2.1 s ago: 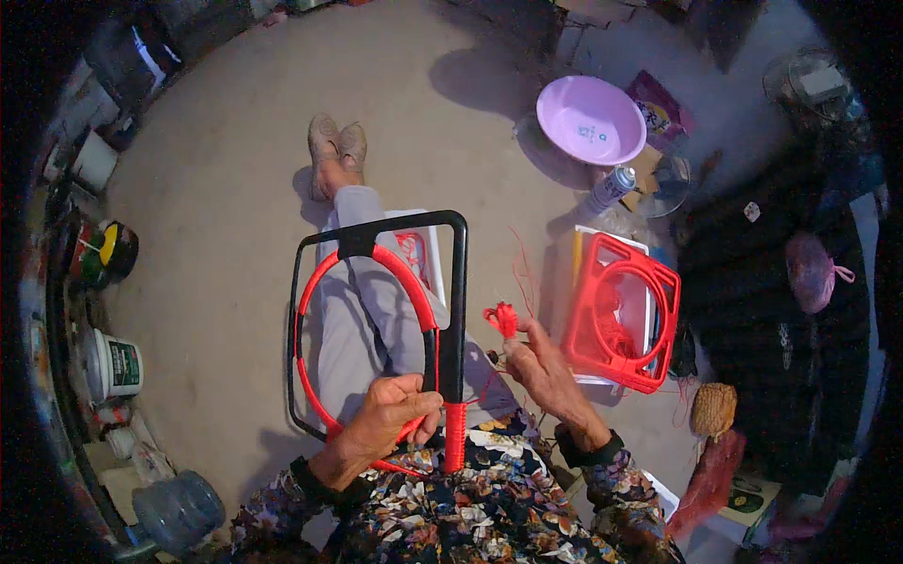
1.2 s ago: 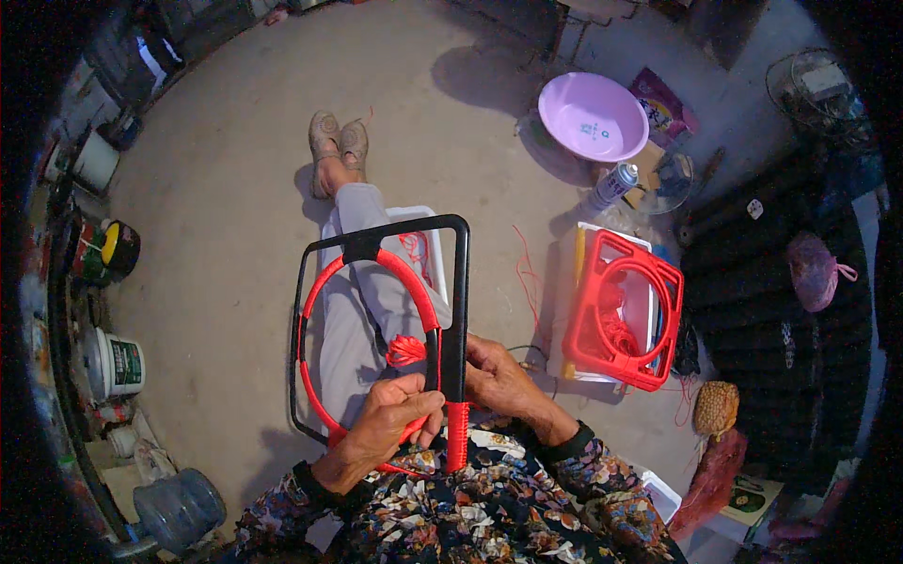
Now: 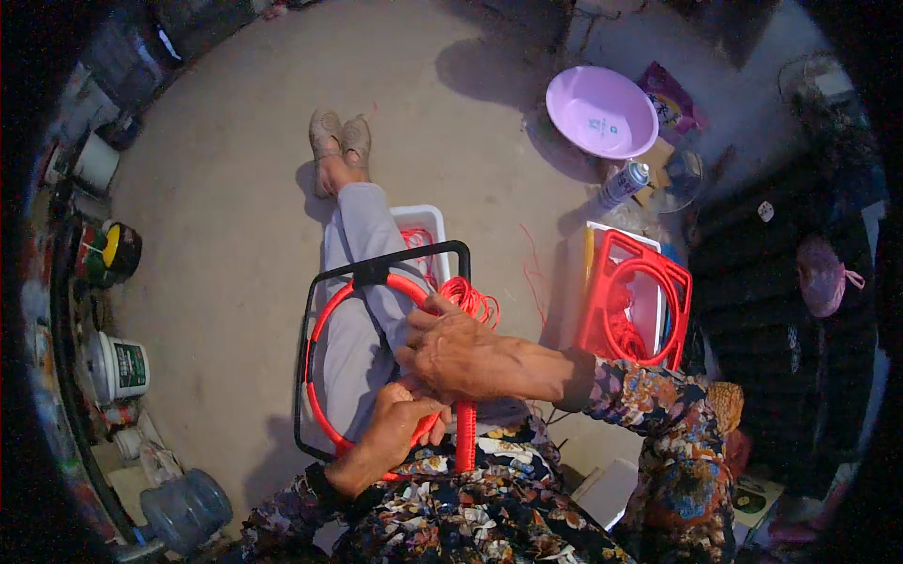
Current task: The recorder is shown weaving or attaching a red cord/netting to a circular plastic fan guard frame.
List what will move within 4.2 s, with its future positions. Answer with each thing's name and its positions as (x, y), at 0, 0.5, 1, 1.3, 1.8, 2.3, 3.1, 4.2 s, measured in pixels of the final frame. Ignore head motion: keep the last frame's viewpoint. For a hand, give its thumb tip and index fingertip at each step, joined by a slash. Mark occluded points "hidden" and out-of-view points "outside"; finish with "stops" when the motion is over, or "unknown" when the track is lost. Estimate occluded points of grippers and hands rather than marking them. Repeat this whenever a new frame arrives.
bundle of red cord: (464, 303) (414, 327) (497, 368) (479, 337) (631, 388) (516, 391) (531, 387) (493, 402)
left hand: (441, 403)/(444, 396) (443, 397)/(441, 408) (443, 395)/(441, 403) (445, 394)/(443, 407) (448, 395)/(453, 391) (443, 394)/(451, 385) (438, 395)/(447, 405) (446, 400)/(443, 416)
right hand: (431, 381)/(414, 357) (467, 387)/(458, 369) (507, 374)/(502, 358) (465, 339)/(461, 329) (613, 394)/(615, 387) (494, 407)/(495, 412) (524, 396)/(523, 395) (473, 410)/(475, 418)

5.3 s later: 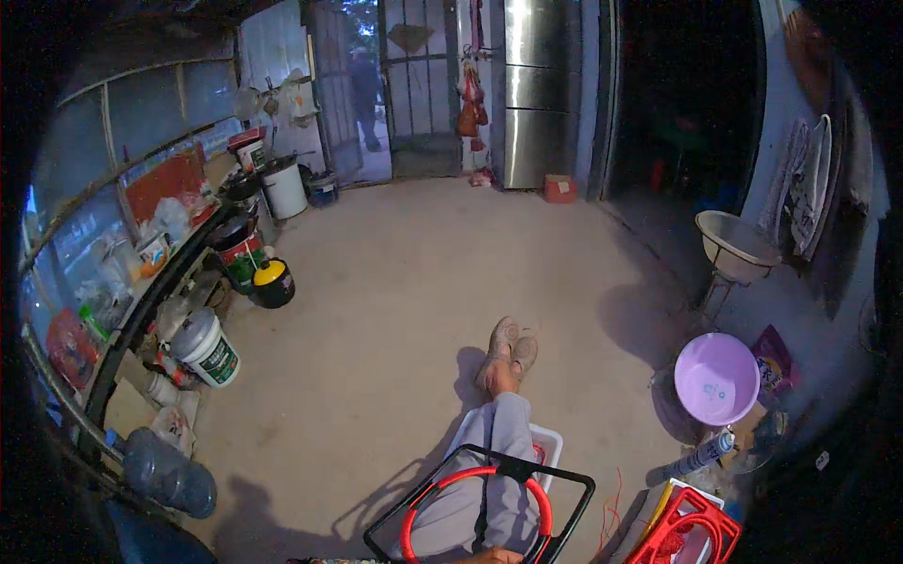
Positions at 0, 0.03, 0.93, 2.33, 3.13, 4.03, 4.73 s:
bundle of red cord: hidden hidden (620, 549) (516, 519) (582, 532) outside (510, 530)
right hand: outside outside (618, 550)/(623, 537) (534, 542)/(526, 531) (580, 549)/(573, 541) outside (523, 554)/(520, 556)

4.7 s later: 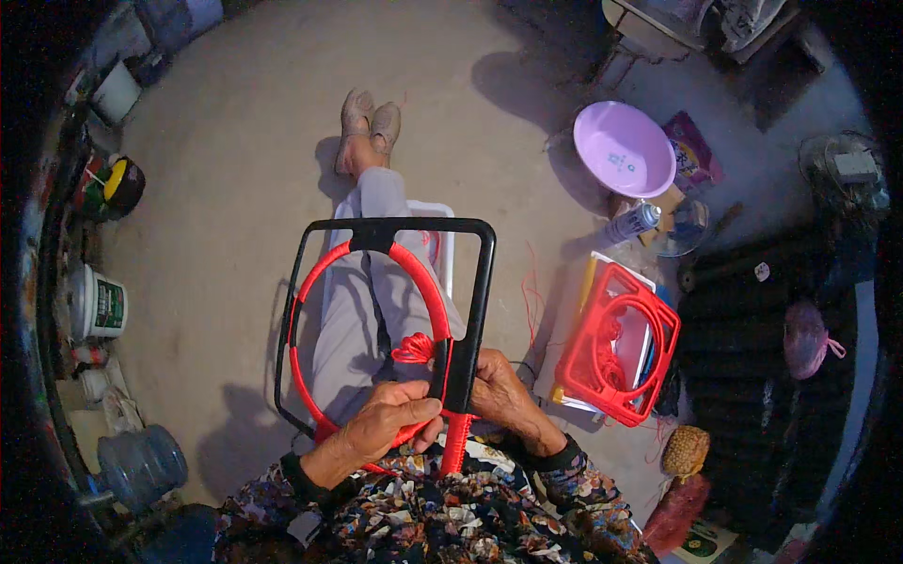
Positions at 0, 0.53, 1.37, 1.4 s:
black plastic frame with red-wrapped ring: (380, 343) (383, 349) (351, 331) (350, 331)
bundle of red cord: (415, 350) (461, 332) (483, 418) (482, 420)
left hand: (436, 400)/(446, 416) (442, 398)/(442, 417) (412, 419)/(417, 430) (411, 420)/(417, 430)
right hand: (443, 380)/(441, 382) (481, 354)/(473, 350) (477, 434)/(465, 423) (476, 438)/(465, 430)

